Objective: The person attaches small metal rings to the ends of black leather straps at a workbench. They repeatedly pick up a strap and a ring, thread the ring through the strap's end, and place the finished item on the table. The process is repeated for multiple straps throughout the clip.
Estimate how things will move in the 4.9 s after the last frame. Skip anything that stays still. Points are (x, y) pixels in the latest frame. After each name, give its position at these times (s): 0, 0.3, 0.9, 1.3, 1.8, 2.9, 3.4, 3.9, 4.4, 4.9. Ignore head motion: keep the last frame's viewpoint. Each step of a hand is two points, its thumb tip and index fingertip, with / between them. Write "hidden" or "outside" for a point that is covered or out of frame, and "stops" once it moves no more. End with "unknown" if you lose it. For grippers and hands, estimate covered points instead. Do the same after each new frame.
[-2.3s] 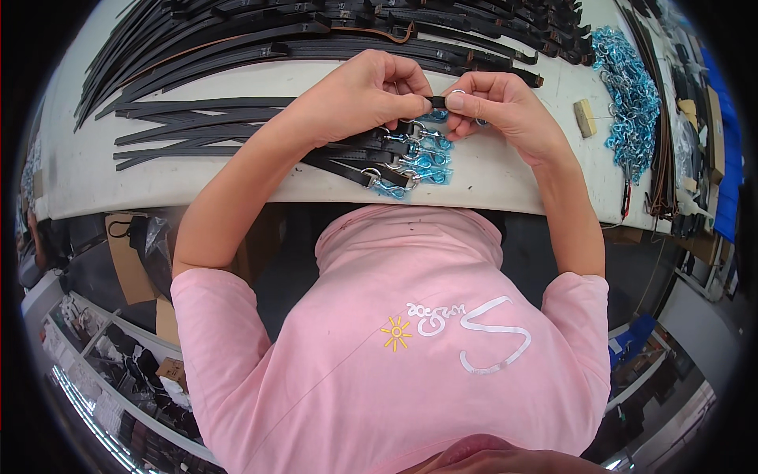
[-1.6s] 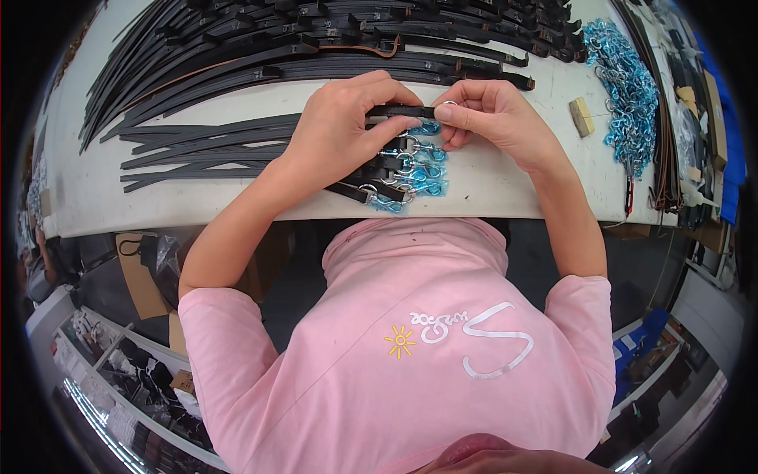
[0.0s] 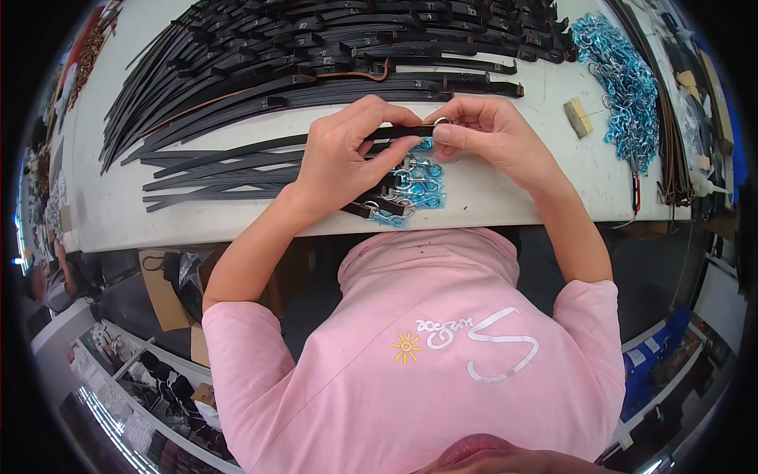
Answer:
black leather strap: (284, 142) (285, 143) (260, 156) (280, 154) (282, 151) (281, 160) (265, 169) (278, 134) stops
metal ring with blue snap hook: (444, 126) (444, 128) (445, 129) (446, 125) (447, 128) (446, 141) (427, 135) (408, 130) stops
black leather strap: hidden hidden hidden hidden hidden hidden hidden hidden (610, 54) (608, 74)
left hand: (410, 140)/(412, 124) (409, 143)/(413, 125) (416, 123)/(413, 142) (419, 134)/(411, 142) (410, 133)/(410, 140) (407, 163)/(410, 145) (371, 180)/(371, 164) (234, 130)/(222, 144) (335, 31)/(336, 22) unknown
right hand: (438, 131)/(426, 128) (433, 131)/(427, 132) (429, 136)/(431, 136) (426, 132)/(429, 135) (435, 129)/(430, 130) (431, 151)/(436, 159) (401, 177)/(407, 168) (579, 47)/(578, 41) (692, 71)/(691, 61) unknown

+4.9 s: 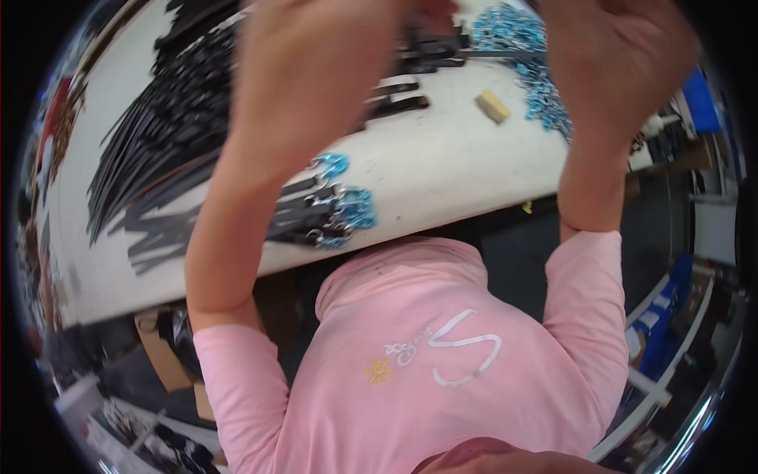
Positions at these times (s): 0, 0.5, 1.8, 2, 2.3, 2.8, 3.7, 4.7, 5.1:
black leather strap: hidden (72, 251) (240, 200) (241, 201) (237, 201) (237, 206) (237, 200) (246, 203) (249, 202)
metal ring with blue snap hook: hidden (550, 96) (354, 144) (347, 139) (343, 143) (361, 130) (350, 165) (369, 166) (369, 164)
right hand: outside (546, 99)/(552, 90) (351, 118)/(341, 121) (354, 126)/(343, 130) (352, 135)/(345, 137) (369, 124)/(361, 123) (359, 155)/(351, 146) (365, 166)/(367, 175) (363, 165)/(365, 174)

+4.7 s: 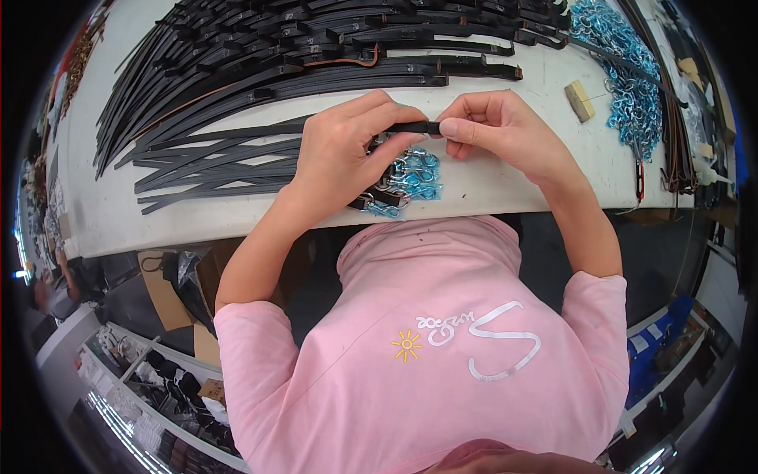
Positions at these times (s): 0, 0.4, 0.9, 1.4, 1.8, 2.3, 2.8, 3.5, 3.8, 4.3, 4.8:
black leather strap: (284, 145) (288, 143) (290, 142) (293, 128) (290, 129) (289, 132) (276, 132) (284, 125) stops
metal ring with blue snap hook: (445, 129) (445, 127) (444, 126) (460, 122) (455, 126) (459, 126) (453, 116) stops
left hand: (409, 139)/(416, 117) (414, 139)/(416, 119) (415, 141)/(413, 121) (421, 137)/(425, 120) (417, 142)/(421, 126) (415, 139)/(417, 121) (414, 120)/(407, 131) (416, 112)/(415, 119) stops
right hand: (443, 129)/(439, 137) (441, 127)/(437, 135) (435, 124)/(437, 134) (437, 126)/(435, 133) (448, 128)/(433, 125) (440, 131)/(434, 133) (439, 121)/(440, 127) stops

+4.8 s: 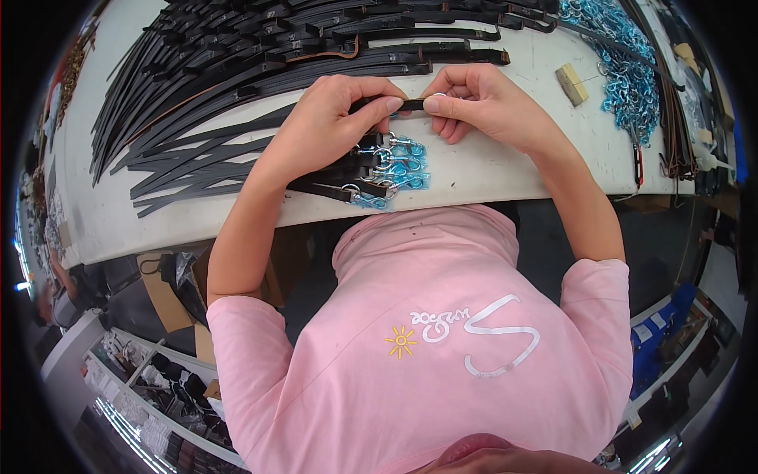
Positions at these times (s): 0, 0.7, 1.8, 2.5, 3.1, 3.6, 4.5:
black leather strap: (270, 121) (263, 146) (263, 145) (271, 141) (266, 143) (270, 123) (269, 121)
left hand: (397, 102)/(401, 105) (404, 106)/(405, 108) (401, 103)/(395, 108) (410, 106)/(398, 108) (405, 104)/(394, 103) (396, 111)/(395, 94) (407, 114)/(406, 95)

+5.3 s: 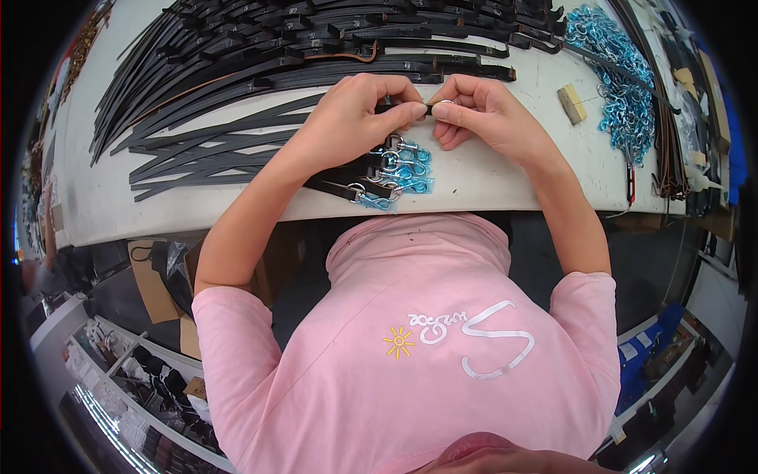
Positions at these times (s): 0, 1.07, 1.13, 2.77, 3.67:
black leather strap: (278, 121) (270, 132) (265, 124) hidden (243, 122)
metal ring with blue snap hook: (444, 105) (433, 133) (431, 131) hidden (393, 114)
black leather strap: (608, 62) (608, 62) (608, 62) hidden (253, 59)
left hand: (421, 112)/(410, 115) (393, 144)/(395, 129) (373, 129)/(376, 121) (623, 28)/(644, 20) (218, 94)/(214, 60)
right hand: (436, 107)/(434, 116) (415, 141)/(426, 138) (413, 138)/(423, 133) unknown

